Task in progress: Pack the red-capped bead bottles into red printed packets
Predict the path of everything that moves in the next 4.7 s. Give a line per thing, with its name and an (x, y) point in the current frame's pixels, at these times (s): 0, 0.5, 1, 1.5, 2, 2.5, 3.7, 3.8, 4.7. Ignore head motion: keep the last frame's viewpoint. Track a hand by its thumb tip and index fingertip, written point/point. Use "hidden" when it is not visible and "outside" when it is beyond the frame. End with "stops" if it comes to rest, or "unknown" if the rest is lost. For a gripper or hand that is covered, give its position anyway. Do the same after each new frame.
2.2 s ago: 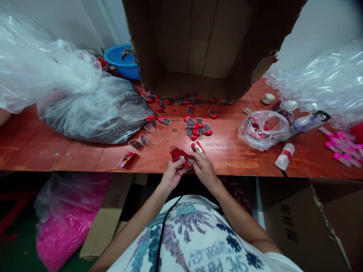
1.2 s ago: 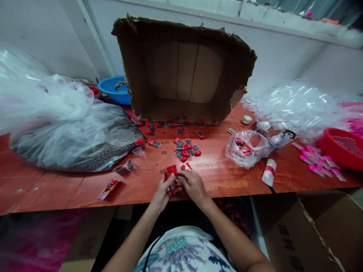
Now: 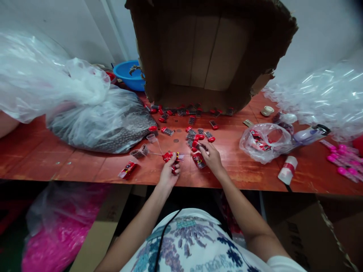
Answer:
red printed packet: (177, 157) (178, 158) (180, 157) (181, 160) (182, 160) (183, 161) (183, 156) (184, 156) (186, 162)
red-capped bead bottle: (199, 146) (193, 158) (190, 164) (192, 166) (193, 167) (194, 166) (194, 165) (194, 167) (193, 171)
left hand: (177, 154)/(175, 157) (182, 157)/(180, 160) (185, 159)/(182, 159) (186, 161)/(181, 164) (187, 164)/(182, 166) (187, 164)/(184, 157) (189, 163)/(183, 166) stops
right hand: (201, 149)/(198, 144) (199, 159)/(196, 153) (194, 167)/(192, 160) (196, 169)/(193, 162) (197, 168)/(194, 161) (198, 168)/(194, 161) (197, 171)/(196, 161) (195, 173)/(194, 162) (195, 176)/(192, 165)

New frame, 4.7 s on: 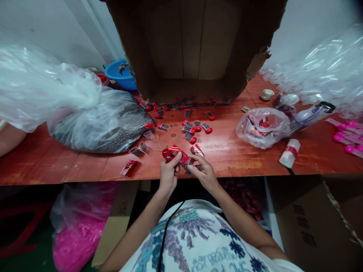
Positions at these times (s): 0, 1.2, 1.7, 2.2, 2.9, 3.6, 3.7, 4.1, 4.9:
bunch of red printed packets: (167, 154) (171, 155) (173, 154) (172, 152) (179, 154) (179, 155) (177, 155) (166, 152) (166, 159)
red printed packet: (180, 154) (180, 155) (181, 156) (184, 151) (185, 152) (186, 152) (187, 151) (186, 154) (184, 160)
red-capped bead bottle: (188, 162) (193, 162) (194, 164) (192, 160) (197, 163) (195, 164) (195, 163) (196, 160) (194, 165)
left hand: (181, 154)/(178, 161) (189, 162)/(183, 156) (191, 160)/(184, 152) (186, 153)/(183, 159) (195, 158)/(188, 157) (195, 159)/(188, 157) (195, 160)/(190, 159) (181, 155)/(178, 151) (180, 157)/(177, 162)
right hand: (190, 167)/(187, 156) (192, 168)/(191, 160) (193, 167)/(191, 160) (195, 165)/(192, 152) (194, 166)/(196, 160) (195, 164)/(198, 158) (195, 163)/(199, 157) (197, 164)/(194, 154) (194, 166)/(192, 159)

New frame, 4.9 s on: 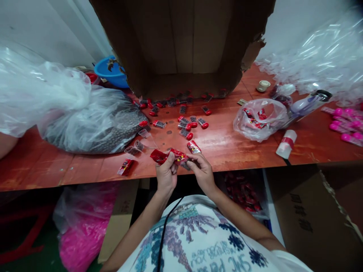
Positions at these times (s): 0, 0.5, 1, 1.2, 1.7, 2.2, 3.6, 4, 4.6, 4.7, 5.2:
bunch of red printed packets: (159, 157) (168, 156) (171, 161) (172, 162) (164, 158) (161, 160) (164, 156) (160, 159) (162, 160) stops
red printed packet: (179, 156) (178, 152) (178, 149) (181, 149) (173, 157) (173, 156) (175, 150) (171, 153) (173, 154) (172, 155) (173, 157)
red-capped bead bottle: (189, 161) (189, 160) (186, 162) (187, 163) (183, 165) (183, 168) (188, 159) (183, 160) (184, 162) stops
left hand: (174, 154)/(171, 159) (186, 159)/(181, 159) (182, 159)/(181, 159) (183, 161)/(182, 158) (181, 164)/(177, 159) (177, 162)/(171, 167) (180, 159)/(176, 162) (178, 161)/(174, 165) (179, 161)/(175, 168) (179, 161)/(175, 167) (182, 161)/(177, 170)
right hand: (189, 162)/(187, 156) (186, 164)/(191, 159) (189, 159)/(193, 158) (190, 159)/(192, 156) (185, 165)/(179, 165) (187, 163)/(180, 171) (187, 167)/(186, 158) (185, 168)/(185, 156) (182, 168)/(182, 163) (181, 169)/(181, 163) (183, 168)/(185, 163)

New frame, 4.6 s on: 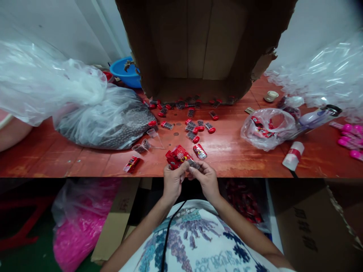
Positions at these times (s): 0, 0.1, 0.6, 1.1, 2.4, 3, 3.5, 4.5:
bunch of red printed packets: (171, 159) (172, 159) (173, 161) (174, 159) (175, 162) (180, 170) (184, 162) (188, 157)
red printed packet: (182, 155) (181, 156) (182, 158) (184, 158) (186, 161) (192, 170) (210, 151) (200, 156)
red-capped bead bottle: (192, 164) (192, 166) (194, 166) (195, 165) (192, 165) (193, 170) (210, 151) (200, 156)
left hand: (188, 162)/(183, 169) (188, 162)/(183, 168) (191, 163)/(185, 171) (190, 163)/(185, 167) (192, 165)/(187, 171) (199, 174)/(196, 165) (197, 164)/(195, 158) (197, 159)/(195, 157)
right hand: (191, 169)/(190, 164) (190, 170)/(189, 165) (191, 169)/(193, 164) (191, 171)/(193, 157) (193, 170)/(194, 164) (198, 170)/(201, 168) (218, 156)/(218, 155) (206, 167)/(207, 155)

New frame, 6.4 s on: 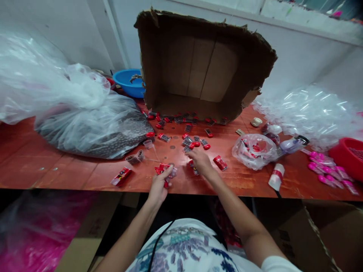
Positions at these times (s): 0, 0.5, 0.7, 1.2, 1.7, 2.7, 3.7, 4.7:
bunch of red printed packets: (163, 172) (164, 176) (164, 177) (166, 177) (163, 173) (167, 169) (175, 168) (176, 169)
red printed packet: (170, 171) (168, 170) (168, 171) (168, 170) (170, 170) (175, 170) (183, 166) (185, 167)
red-capped bead bottle: (188, 150) (189, 156) (185, 165) (184, 171) (185, 172) (187, 177) (191, 175) (194, 176)
left hand: (173, 167)/(172, 168) (168, 167)/(169, 166) (169, 164)/(170, 166) (172, 165)/(172, 167) (175, 167)/(174, 168) (182, 174)/(179, 168) (187, 172)/(183, 173) (192, 175)/(183, 172)
right hand: (189, 158)/(183, 156) (190, 158)/(185, 152) (187, 170)/(183, 162) (184, 175)/(182, 165) (184, 178)/(184, 169) (187, 182)/(185, 175) (193, 179)/(191, 169) (192, 182)/(194, 176)

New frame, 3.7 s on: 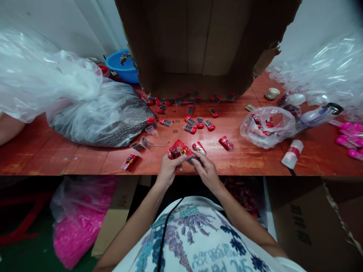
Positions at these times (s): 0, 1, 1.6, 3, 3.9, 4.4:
red printed packet: (182, 149) (184, 150) (184, 151) (186, 152) (187, 155) (189, 149)
red-capped bead bottle: (192, 157) (195, 159) (195, 160) (197, 161) (197, 162) (194, 162)
left hand: (186, 155)/(183, 156) (191, 158)/(183, 155) (192, 158)/(182, 154) (194, 160)/(186, 153) (194, 163)/(191, 156) (188, 160)/(186, 160)
right hand: (194, 162)/(191, 152) (193, 164)/(195, 158) (194, 164)/(195, 158) (193, 166)/(195, 161) (193, 167)/(194, 162) (197, 163)/(194, 158)

